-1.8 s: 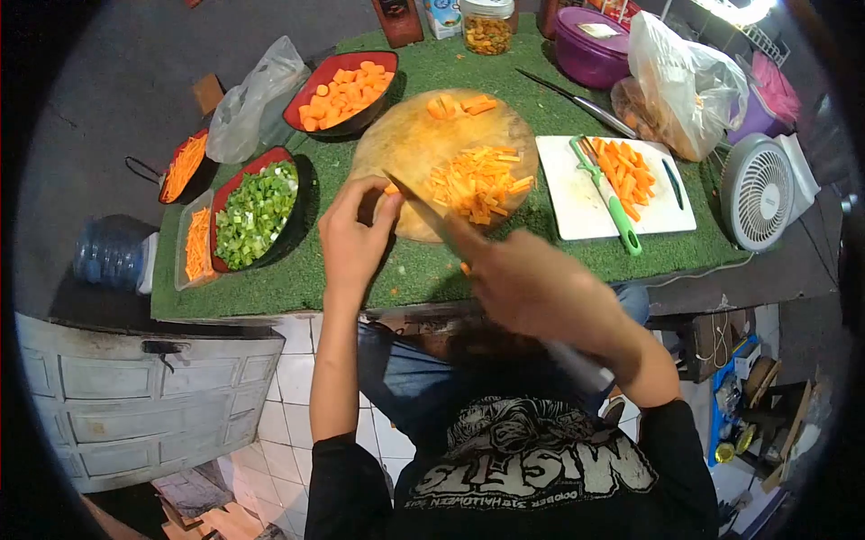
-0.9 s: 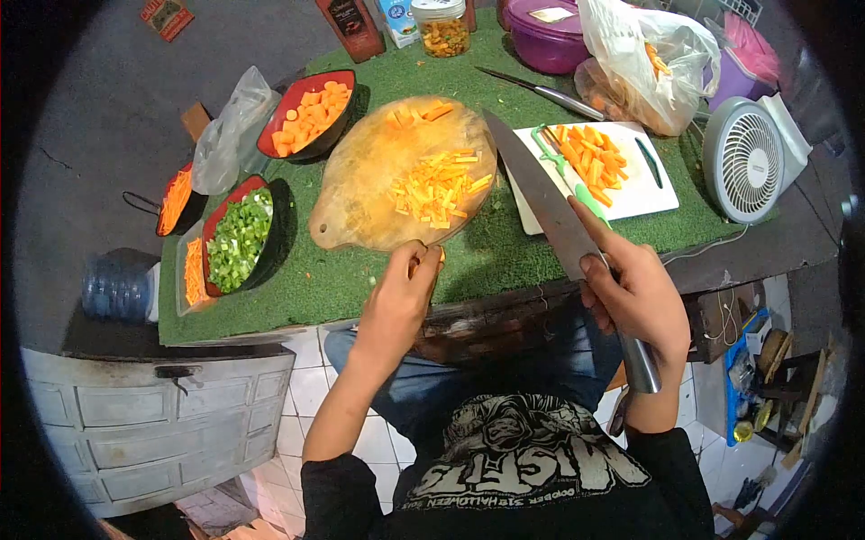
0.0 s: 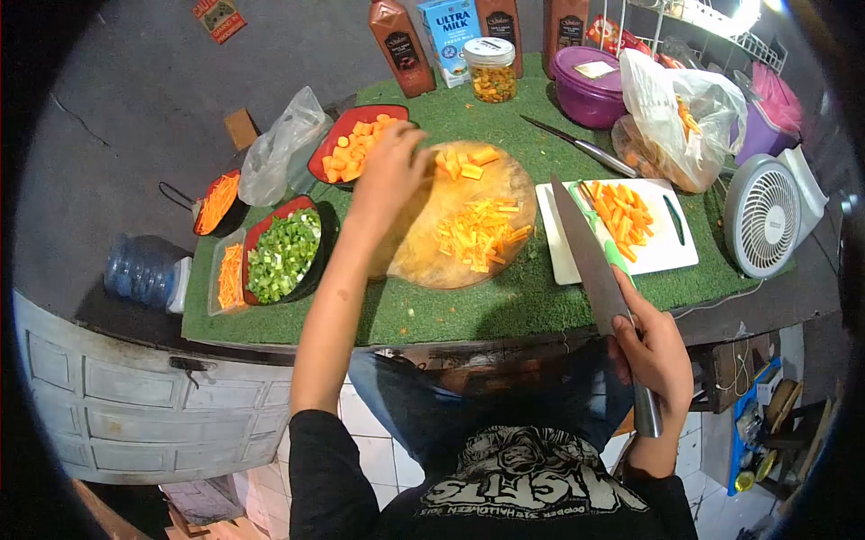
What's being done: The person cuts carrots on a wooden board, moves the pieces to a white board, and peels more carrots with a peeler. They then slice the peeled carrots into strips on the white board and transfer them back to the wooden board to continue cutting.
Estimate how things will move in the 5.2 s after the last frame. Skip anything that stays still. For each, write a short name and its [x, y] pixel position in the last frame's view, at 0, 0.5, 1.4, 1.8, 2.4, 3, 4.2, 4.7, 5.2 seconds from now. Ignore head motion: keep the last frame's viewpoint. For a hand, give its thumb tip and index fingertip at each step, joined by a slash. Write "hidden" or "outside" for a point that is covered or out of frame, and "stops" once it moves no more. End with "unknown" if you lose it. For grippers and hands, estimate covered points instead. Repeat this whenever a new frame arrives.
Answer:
large steel chef's knife: [605, 300] [605, 300] [603, 308] [559, 316] [439, 288] [435, 292] [509, 370] [576, 361] [598, 331]
carrot chunk: hidden hidden [356, 130] [402, 227] [398, 234] [396, 232] [423, 188] [430, 181] [436, 173]
left hand: [427, 152]/[422, 133] [368, 141]/[361, 133] [359, 134]/[355, 121] [402, 240]/[393, 221] [386, 240]/[381, 230] [386, 241]/[380, 232] [426, 197]/[421, 180] [458, 146]/[461, 130] [343, 149]/[344, 140]
right hand: [619, 324]/[613, 268] [617, 329]/[610, 272] [615, 341]/[611, 281] [581, 351]/[563, 285] [474, 344]/[448, 270] [471, 350]/[445, 278] [541, 420]/[521, 340] [599, 404]/[588, 331] [622, 376]/[610, 307]

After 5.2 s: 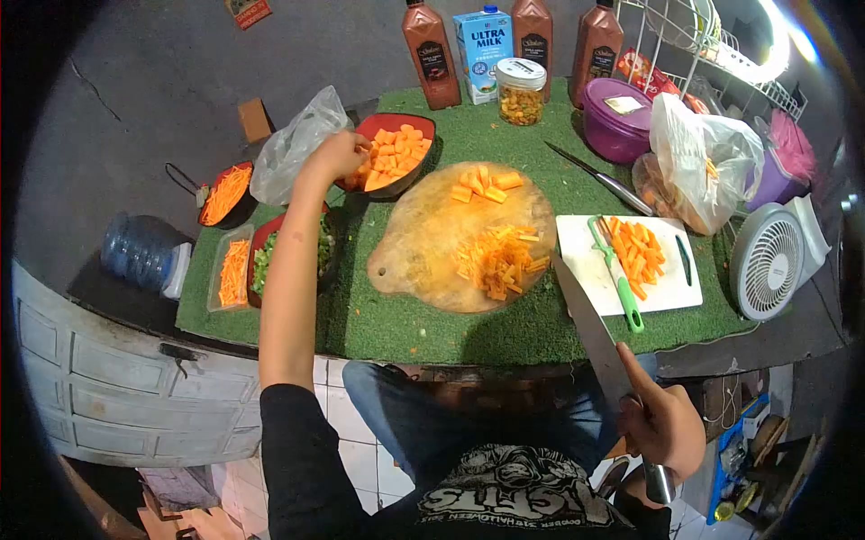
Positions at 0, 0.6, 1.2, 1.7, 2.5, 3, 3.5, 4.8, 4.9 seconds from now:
large steel chef's knife: [608, 367] [604, 363] [605, 361] [574, 362] [518, 352] [457, 318] [449, 310] [582, 390] [585, 390]
carrot chunk: hidden [357, 165] [366, 165] [426, 246] [419, 264] [414, 268] [415, 264] hidden hidden
left hand: [364, 156]/[365, 146] [354, 179]/[366, 159] [358, 177]/[369, 151] [411, 253]/[406, 242] [416, 277]/[405, 257] [406, 272]/[401, 265] [407, 272]/[403, 265] [457, 186]/[457, 168] [456, 186]/[457, 169]
right hand: [626, 410]/[622, 346] [626, 409]/[620, 345] [626, 404]/[621, 344] [599, 407]/[587, 338] [540, 394]/[526, 325] [492, 377]/[467, 307] [486, 384]/[468, 319] [604, 433]/[594, 367] [606, 430]/[597, 364]

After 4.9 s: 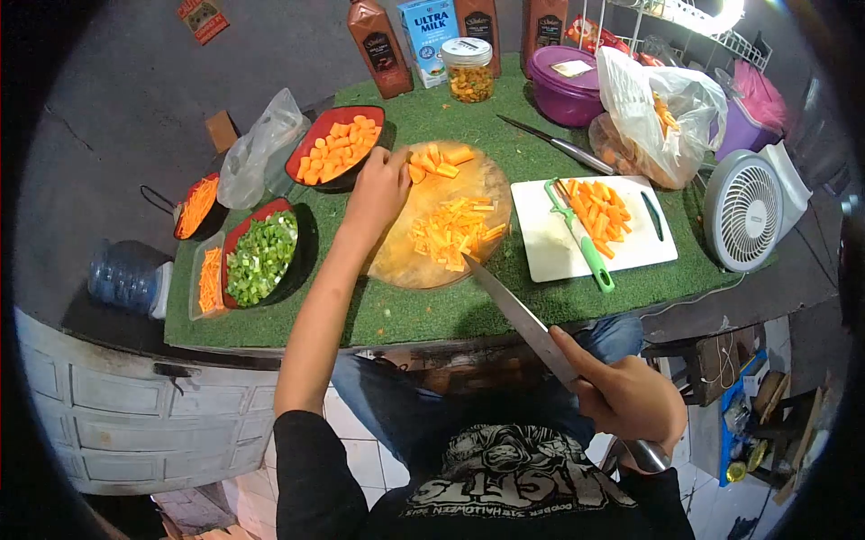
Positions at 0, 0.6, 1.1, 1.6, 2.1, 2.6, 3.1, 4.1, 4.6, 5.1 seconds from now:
large steel chef's knife: [553, 354] [548, 350] [544, 349] [541, 341] [547, 342] [544, 344] [543, 341] [417, 279] [397, 278] [404, 279]
carrot chunk: hidden [393, 160] [390, 171] [388, 182] stops
carrot chunk: hidden hidden hidden hidden hidden hidden [338, 159] [375, 231] [376, 229] [373, 224]
left hand: [407, 167]/[407, 150] [406, 173]/[402, 161] [402, 173]/[399, 152] [320, 165]/[325, 156] [335, 169]/[330, 161] [327, 185]/[332, 172] [333, 174]/[334, 155] [359, 232]/[357, 224] [358, 231]/[357, 226] [371, 223]/[363, 213]
right hand: [582, 394]/[561, 325] [577, 392]/[558, 319] [570, 388]/[551, 319] [576, 387]/[553, 315] [581, 387]/[559, 315] [578, 389]/[556, 316] [581, 393]/[554, 315] [452, 337]/[425, 269] [433, 347]/[415, 274] [435, 337]/[421, 284]

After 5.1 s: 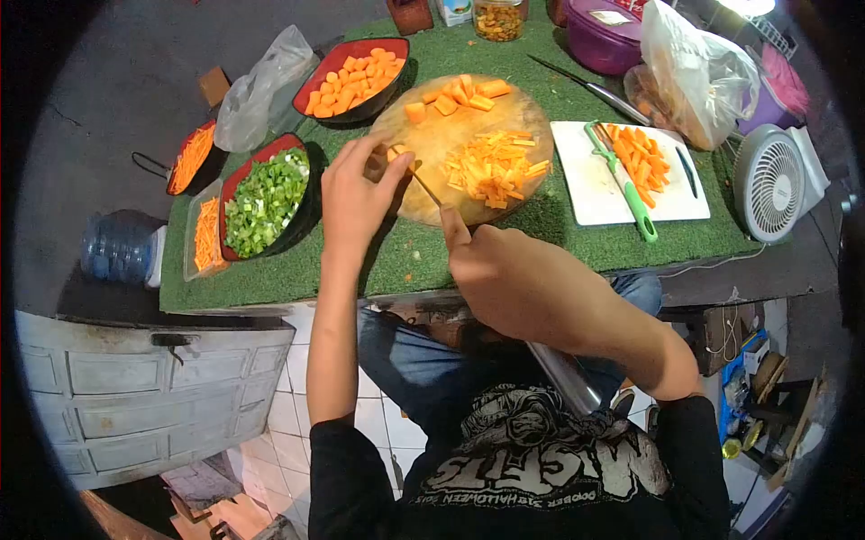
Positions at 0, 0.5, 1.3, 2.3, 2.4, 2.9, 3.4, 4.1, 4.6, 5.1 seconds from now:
large steel chef's knife: [446, 213] [553, 332] [593, 324] [580, 295] [576, 292] [570, 289] [495, 234] [446, 213] [443, 214] [530, 291]
carrot chunk: [400, 155] [406, 148] hidden [438, 106] stops
carrot chunk: hidden hidden hidden hidden [349, 98] [404, 164] [402, 166] [402, 171] [401, 160] [412, 159]
left hand: [401, 152]/[390, 142] [412, 157]/[407, 135] [452, 101]/[457, 76] [351, 98]/[341, 106] [349, 96]/[341, 96] [407, 177]/[406, 155] [384, 168]/[382, 163] [390, 168]/[387, 161] [398, 163]/[391, 151] [411, 169]/[409, 145]
right hand: [482, 281]/[464, 219] [586, 376]/[560, 298] [617, 366]/[598, 282] [611, 342]/[587, 259] [607, 336]/[582, 256] [604, 340]/[581, 257] [526, 301]/[506, 208] [485, 288]/[458, 206] [481, 289]/[468, 217] [572, 348]/[545, 281]

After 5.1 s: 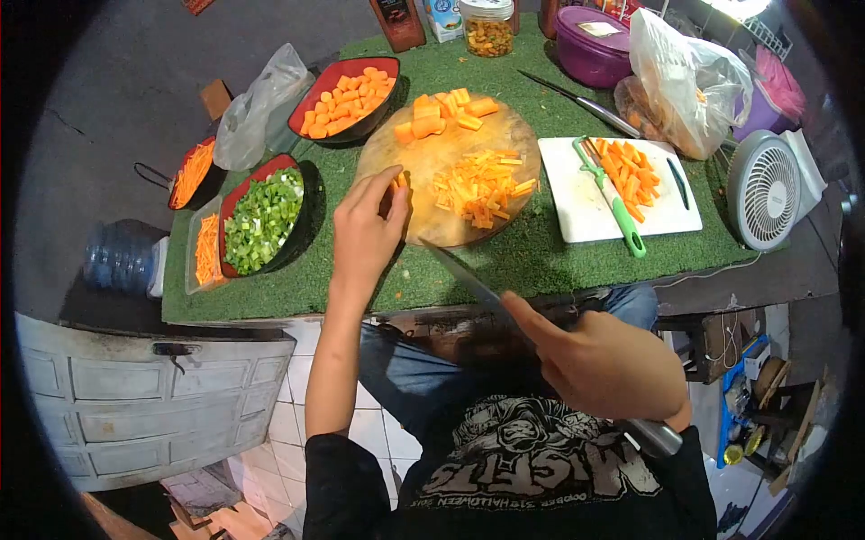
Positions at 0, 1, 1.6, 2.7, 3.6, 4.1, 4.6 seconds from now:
large steel chef's knife: [511, 310] [583, 332] [603, 325] [591, 294] [547, 287] [451, 259] [439, 253]
carrot chunk: [400, 181] [425, 132] hidden hidden hidden hidden hidden
carrot chunk: hidden hidden hidden [346, 83] [399, 212] stops
left hand: [400, 190]/[397, 167] [420, 145]/[419, 122] [425, 100]/[424, 81] [343, 95]/[343, 71] [407, 232]/[392, 194] [390, 223]/[381, 212] [394, 223]/[388, 213]
right hand: [553, 366]/[526, 301] [605, 371]/[585, 293] [624, 369]/[612, 292] [624, 334]/[603, 276] [583, 338]/[560, 263] [503, 334]/[466, 258] [497, 333]/[471, 259]

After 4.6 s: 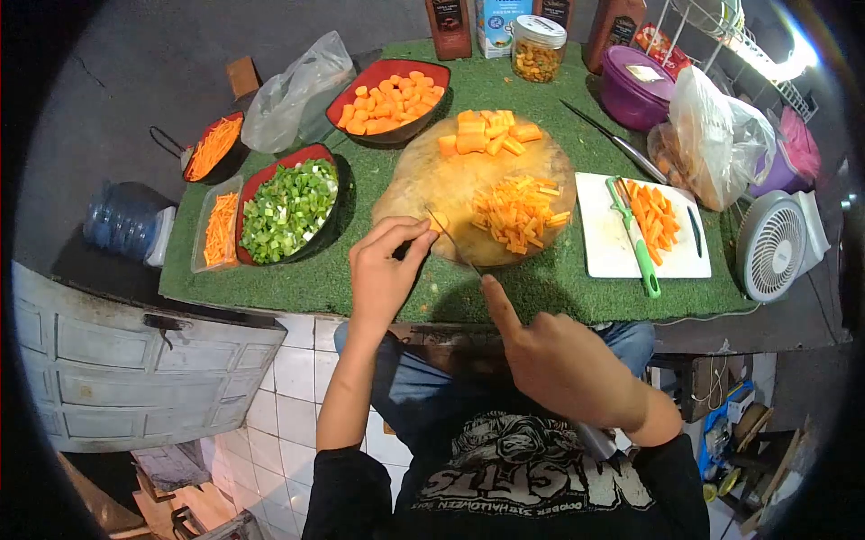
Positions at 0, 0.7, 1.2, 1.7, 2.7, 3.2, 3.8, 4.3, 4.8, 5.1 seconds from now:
large steel chef's knife: [477, 273] [582, 353] [617, 360] [616, 356] [608, 349] [608, 348] [536, 301] [485, 270] [470, 257] [506, 290]
carrot chunk: [438, 221] [446, 203] hidden hidden hidden hidden hidden hidden hidden hidden
carrot chunk: hidden hidden hidden hidden [366, 126] [392, 156] [437, 212] stops
left hand: [431, 235]/[426, 224] [449, 212]/[450, 186] [509, 144]/[520, 118] [521, 159]/[524, 122] [360, 138]/[361, 126] [412, 158]/[399, 151] [418, 215]/[417, 205] [434, 219]/[427, 209] stops
right hand: [523, 356]/[508, 283] [613, 407]/[599, 337] [633, 397]/[626, 329] [631, 395]/[625, 328] [632, 393]/[623, 326] [630, 399]/[620, 330] [552, 362]/[548, 277] [519, 342]/[503, 264] [500, 338]/[489, 263] [535, 363]/[530, 291]

